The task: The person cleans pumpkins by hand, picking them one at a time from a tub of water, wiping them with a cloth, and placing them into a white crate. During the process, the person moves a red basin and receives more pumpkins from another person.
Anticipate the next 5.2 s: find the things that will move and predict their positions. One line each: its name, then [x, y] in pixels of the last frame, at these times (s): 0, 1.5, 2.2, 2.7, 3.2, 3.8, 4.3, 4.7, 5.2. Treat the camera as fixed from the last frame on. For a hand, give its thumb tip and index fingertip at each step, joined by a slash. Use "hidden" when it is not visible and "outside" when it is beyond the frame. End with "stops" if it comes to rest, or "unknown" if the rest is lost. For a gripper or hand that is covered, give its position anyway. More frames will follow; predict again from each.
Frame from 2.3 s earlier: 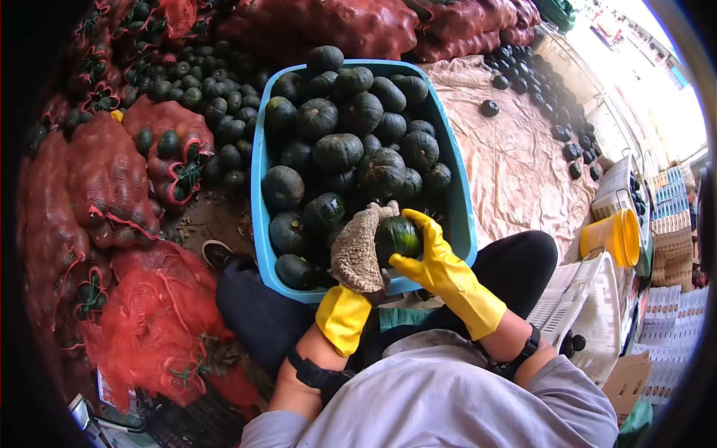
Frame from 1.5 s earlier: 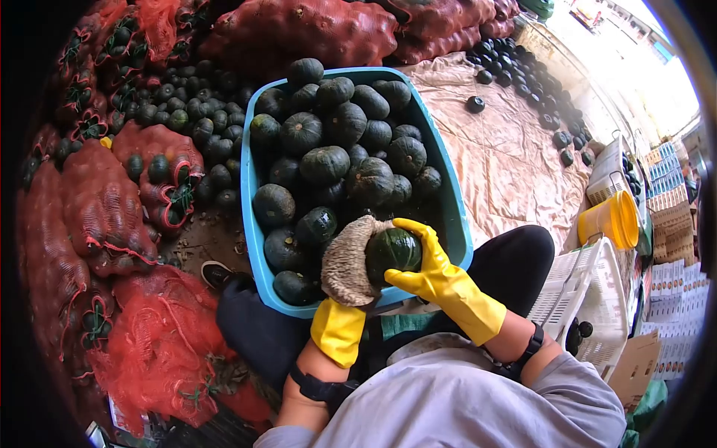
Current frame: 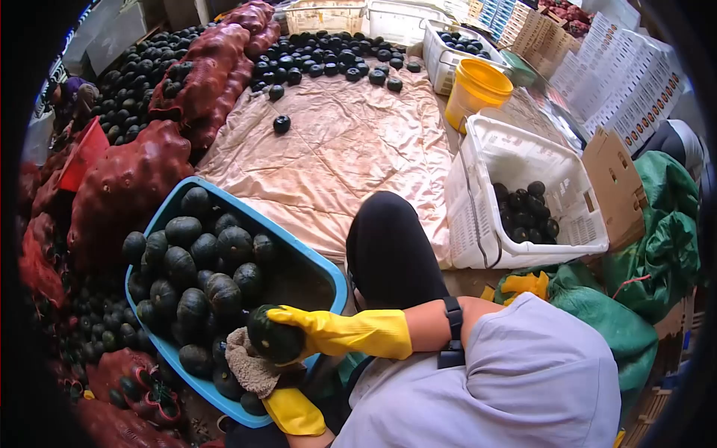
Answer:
beige cloth: [249, 364] [298, 325] [256, 351] [253, 363] [252, 362] [246, 360] [248, 366] stops
dark green ribbed pumpkin: [223, 295] hidden [247, 317] [236, 317] [240, 332] [254, 341] [246, 332] [247, 333] [251, 337]
left hand: [263, 324]/[261, 330] [305, 320]/[303, 309] [264, 316]/[230, 311] [241, 346]/[218, 323] [261, 324]/[228, 311] [276, 333]/[246, 325] [262, 333]/[225, 328] [265, 334]/[228, 328] [273, 334]/[232, 327]
right hand: [275, 316]/[262, 309] [308, 294]/[298, 281] [238, 320]/[222, 293] [232, 319]/[223, 288] [242, 341]/[219, 306] [239, 336]/[228, 318] [249, 341]/[239, 308] [247, 335]/[241, 310] [241, 331]/[240, 313]

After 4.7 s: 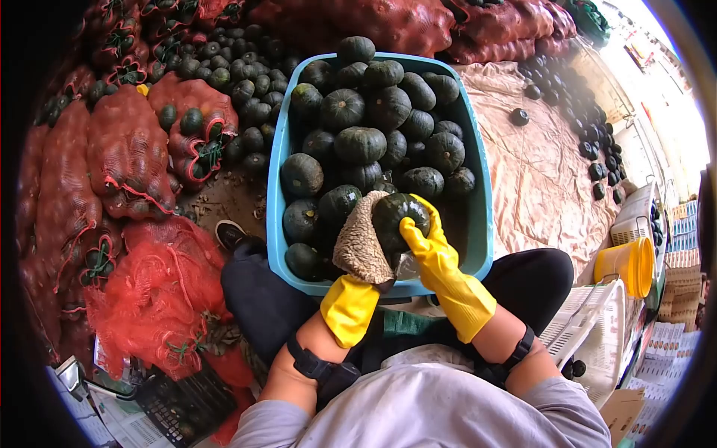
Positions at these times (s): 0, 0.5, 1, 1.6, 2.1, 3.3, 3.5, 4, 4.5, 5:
beige cloth: [360, 240] [352, 239] [343, 232] [349, 237] [341, 241] [363, 244] [352, 244] [366, 234] [377, 235] [373, 236]
dark green ribbed pumpkin: [399, 222] [392, 225] [381, 230] [390, 210] [388, 235] [401, 217] [394, 228] [427, 201] [587, 122] hidden
left hand: [409, 239]/[390, 199] [408, 245]/[385, 200] [387, 234]/[374, 202] [409, 236]/[396, 195] [398, 246]/[387, 204] [401, 233]/[387, 197] [398, 237]/[391, 206] [388, 210]/[395, 197] [387, 203]/[418, 214] [411, 237]/[412, 219]
right hand: [402, 225]/[411, 200] [402, 215]/[403, 200] [393, 226]/[387, 199] [394, 219]/[406, 187] [383, 254]/[396, 195] [422, 209]/[402, 184] [424, 208]/[390, 191] [468, 187]/[417, 181] [569, 167]/[548, 148] [419, 211]/[418, 170]

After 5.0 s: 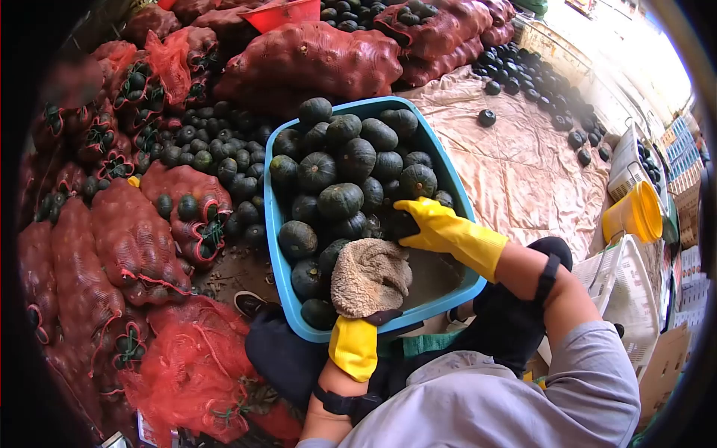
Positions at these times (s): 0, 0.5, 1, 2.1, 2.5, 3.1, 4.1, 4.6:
dark green pumpkin: [402, 224] [401, 247] [399, 275] [397, 254] [397, 253] [398, 254] [400, 252] [405, 253]
left hand: [403, 270]/[401, 254] [404, 272]/[402, 257] [412, 260]/[407, 242] [409, 255]/[389, 225] [413, 258]/[392, 227] [413, 260]/[391, 227] [407, 254]/[383, 214] [414, 269]/[392, 232]
right hand: [406, 244]/[396, 208] [430, 284]/[424, 269] [393, 285]/[393, 250] unknown

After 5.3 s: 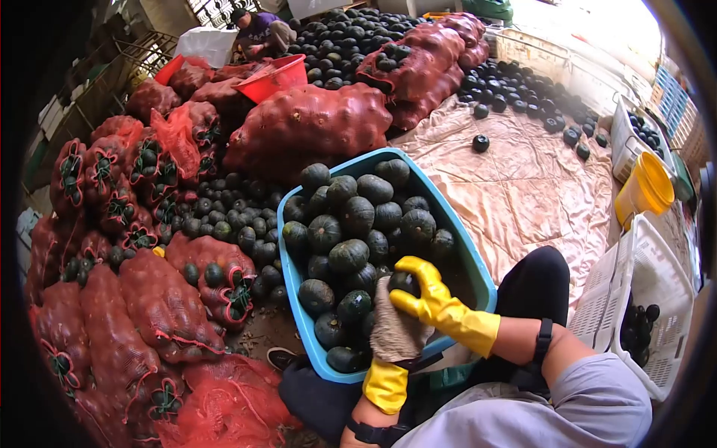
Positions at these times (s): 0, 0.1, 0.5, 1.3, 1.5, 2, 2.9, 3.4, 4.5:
beige cloth: [394, 328] [379, 321] [372, 321] [364, 328] [376, 329] [372, 327] [366, 329] [362, 331] [378, 328]
dark green pumpkin: [404, 287] [395, 314] [400, 310] [394, 316] [394, 302] [396, 306] [393, 310] [394, 320] hidden
left hand: [430, 309]/[423, 274] [430, 308]/[411, 273] [423, 316]/[410, 291] [418, 329]/[391, 297] [418, 313]/[386, 290] [421, 316]/[393, 293] [413, 320]/[384, 294] [414, 330]/[386, 301] [367, 302]/[395, 299]
right hand: [395, 294]/[399, 265] [391, 309]/[385, 284] [401, 296]/[395, 281] [394, 325]/[389, 290] [395, 312]/[397, 282] [396, 322]/[396, 281] [398, 327]/[394, 283] [398, 333]/[390, 290] [406, 245]/[396, 213]

